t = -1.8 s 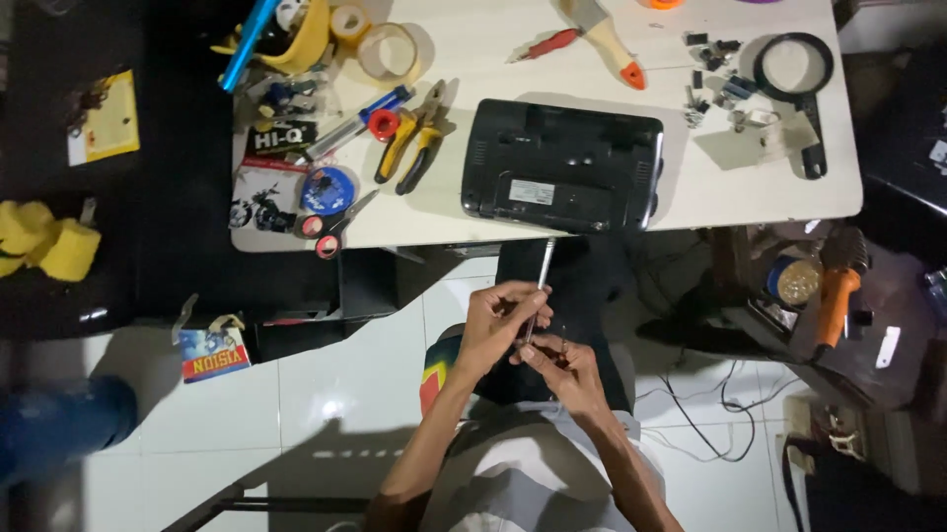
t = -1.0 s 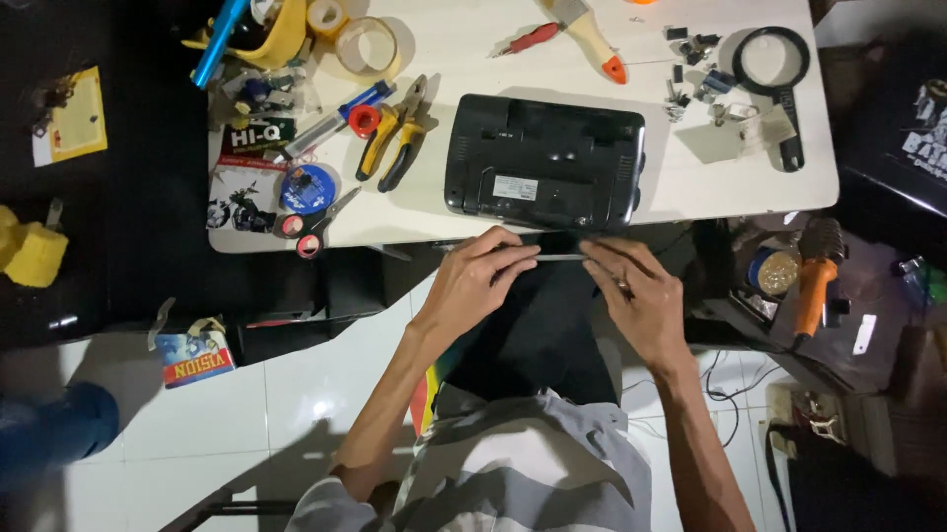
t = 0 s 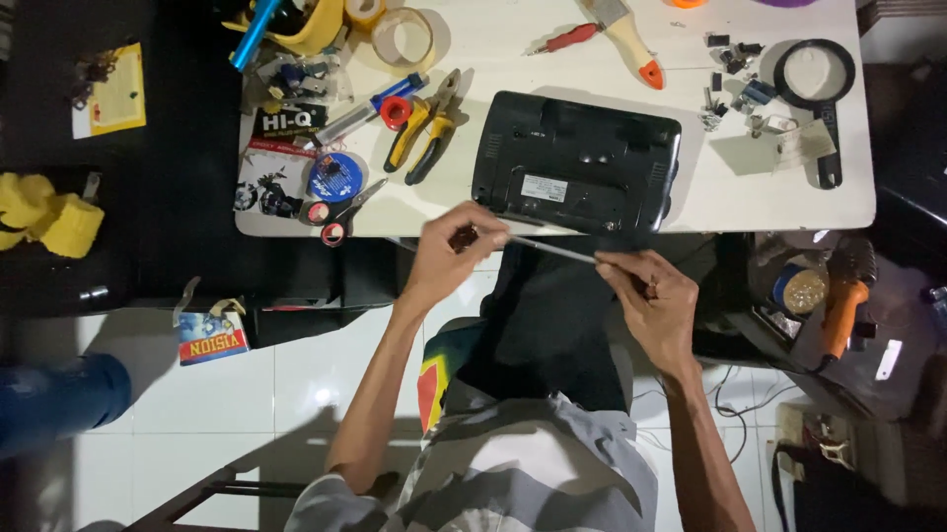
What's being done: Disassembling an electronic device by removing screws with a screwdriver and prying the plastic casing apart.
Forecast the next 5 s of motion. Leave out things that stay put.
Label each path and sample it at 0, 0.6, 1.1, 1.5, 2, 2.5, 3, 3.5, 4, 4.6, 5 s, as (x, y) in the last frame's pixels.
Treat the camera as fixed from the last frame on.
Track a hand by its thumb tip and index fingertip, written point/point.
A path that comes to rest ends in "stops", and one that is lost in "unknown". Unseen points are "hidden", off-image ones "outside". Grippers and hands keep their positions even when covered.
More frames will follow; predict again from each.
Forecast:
silver telescopic antenna rod: (536, 245) (526, 228) (534, 224) (537, 220) (534, 218) (532, 219) (532, 219) (532, 222) (530, 220) (531, 222) (530, 229)
small thin screwdriver: hidden hidden (645, 225) (650, 224) (651, 223) (651, 224) (651, 226) (651, 226) (647, 235) (642, 238) (641, 248)
left hand: (506, 239)/(509, 232) (508, 229)/(508, 222) (509, 226)/(509, 221) (509, 220)/(509, 215) (505, 218)/(506, 222) (507, 214)/(506, 226) (509, 213)/(509, 220) (545, 219)/(542, 224) stops
right hand: (610, 259)/(601, 275) (590, 235)/(593, 234) (605, 239)/(617, 218) (612, 231)/(616, 219) (615, 228)/(614, 216) (614, 229)/(611, 220) (612, 228)/(608, 222) (611, 229)/(607, 224) (646, 240)/(625, 236) (651, 253)/(635, 229) (642, 256)/(633, 235)

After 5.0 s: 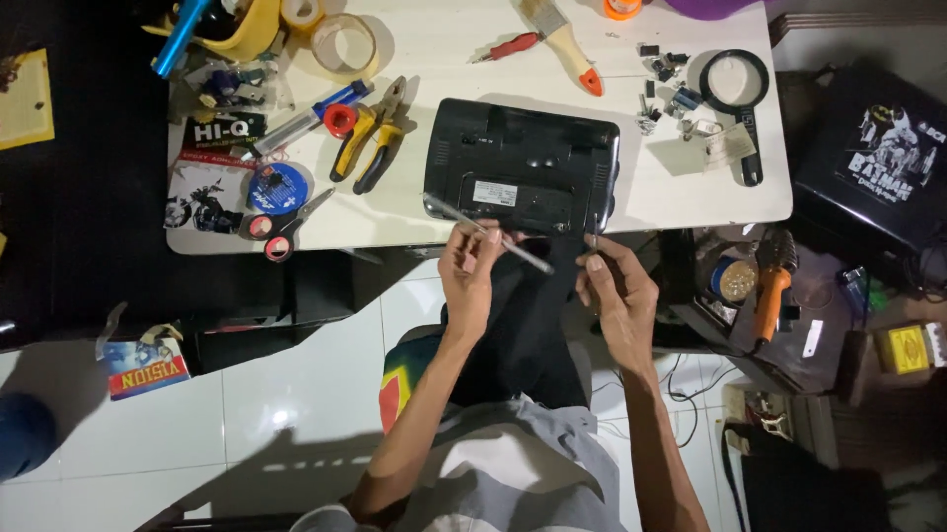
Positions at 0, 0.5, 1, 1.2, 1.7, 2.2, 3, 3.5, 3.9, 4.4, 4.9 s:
silver telescopic antenna rod: (490, 233) (542, 231) (536, 229) (549, 239) (560, 248) (545, 218) (541, 224) (547, 233) (545, 231) (483, 229) (484, 230)
small thin screwdriver: (595, 248) (575, 245) (557, 249) (564, 257) (591, 255) (576, 270) (589, 286) (586, 283) (582, 276) (590, 271) (580, 254)
left hand: (500, 227)/(499, 232) (573, 259)/(562, 255) (558, 251)/(552, 266) (561, 260)/(562, 277) (572, 268)/(563, 283) (564, 245)/(563, 251) (564, 252)/(558, 260) (567, 256)/(565, 263) (559, 252)/(565, 252) (480, 234)/(484, 220) (486, 235)/(488, 223)
right hand: (596, 256)/(587, 236) (582, 265)/(577, 250) (561, 264)/(561, 250) (567, 263)/(563, 248) (592, 263)/(579, 258) (579, 277)/(570, 267) (575, 280)/(575, 272) (575, 284)/(572, 273) (577, 279)/(571, 263) (569, 276)/(574, 261) (557, 245)/(559, 237)

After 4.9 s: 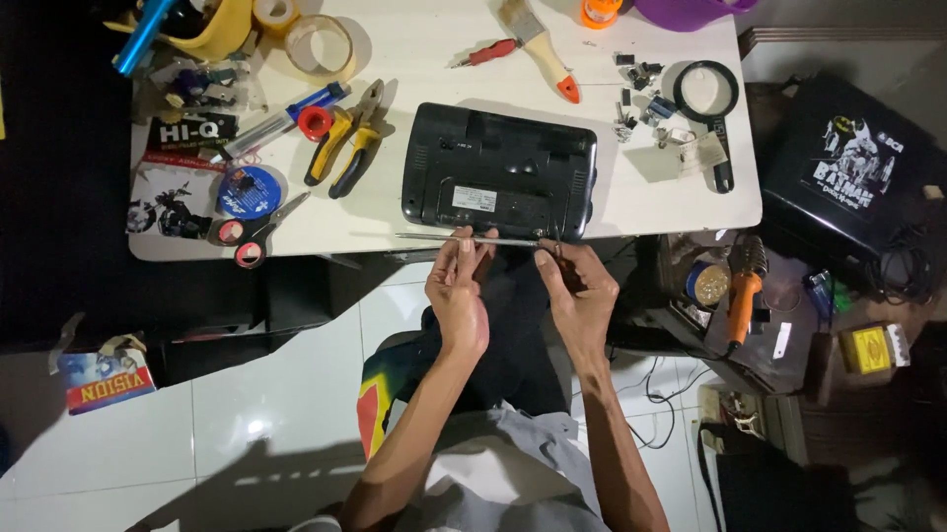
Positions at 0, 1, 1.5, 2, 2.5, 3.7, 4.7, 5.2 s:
small thin screwdriver: (564, 263) (584, 238) (568, 235) (564, 231) hidden hidden hidden (559, 230)
right hand: (541, 254)/(543, 247) (597, 247)/(586, 232) (586, 235)/(594, 247) (581, 231)/(607, 248) (573, 219)/(584, 238) (578, 232)/(565, 220) (583, 238)/(551, 211) (594, 221)/(569, 205)

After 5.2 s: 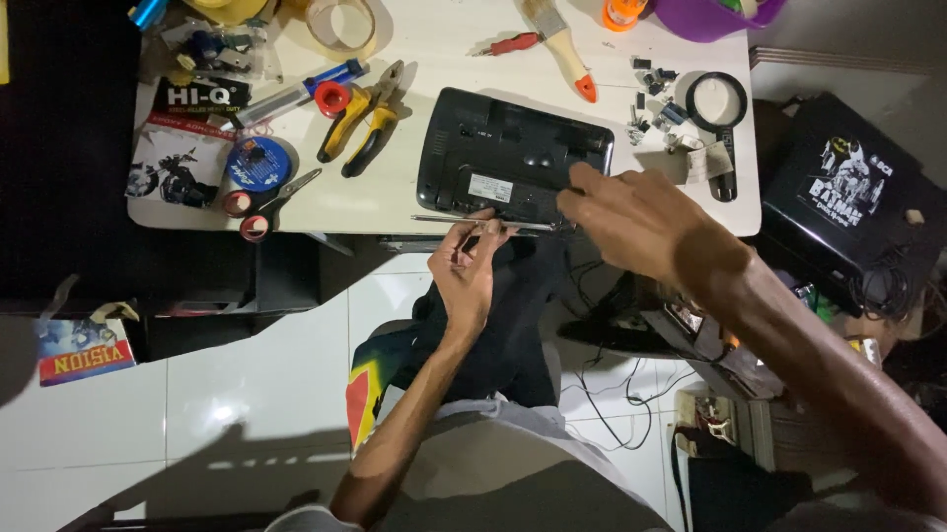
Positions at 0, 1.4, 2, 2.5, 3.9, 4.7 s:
right hand: (606, 219)/(581, 202) (570, 214)/(586, 201) (573, 214)/(587, 207) (573, 222)/(581, 200) (566, 220)/(588, 210) (579, 219)/(579, 202)

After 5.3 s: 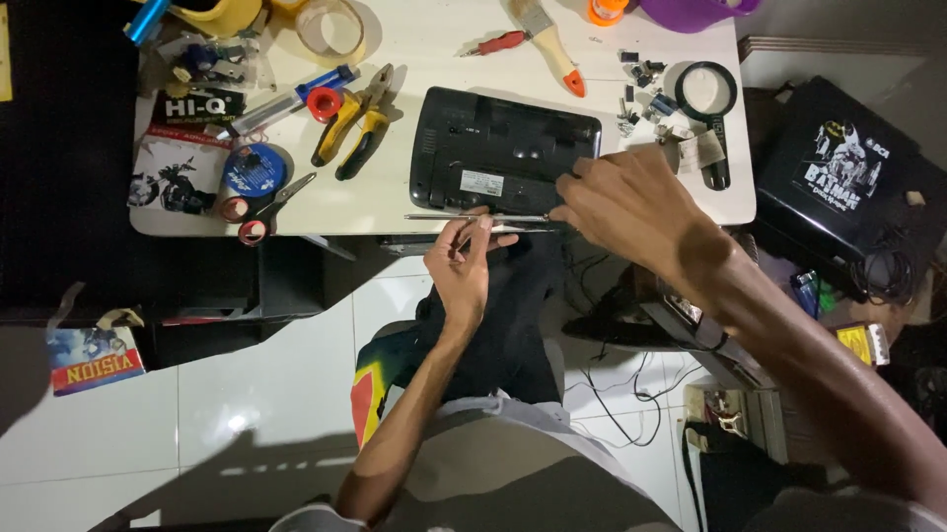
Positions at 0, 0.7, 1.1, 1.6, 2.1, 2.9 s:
silver telescopic antenna rod: (478, 217) (477, 219) (473, 215) (495, 202) (504, 197) (625, 157)
small thin screwdriver: hidden hidden (570, 212) (604, 211) (628, 213) (654, 224)
left hand: (486, 219)/(490, 213) (488, 218)/(487, 211) (486, 213)/(487, 208) (511, 199)/(511, 213) (516, 196)/(519, 186) (656, 189)/(643, 195)
right hand: (570, 206)/(593, 202) (560, 200)/(584, 208) (586, 201)/(603, 201) (607, 221)/(610, 215) (622, 220)/(627, 210) (652, 231)/(659, 228)

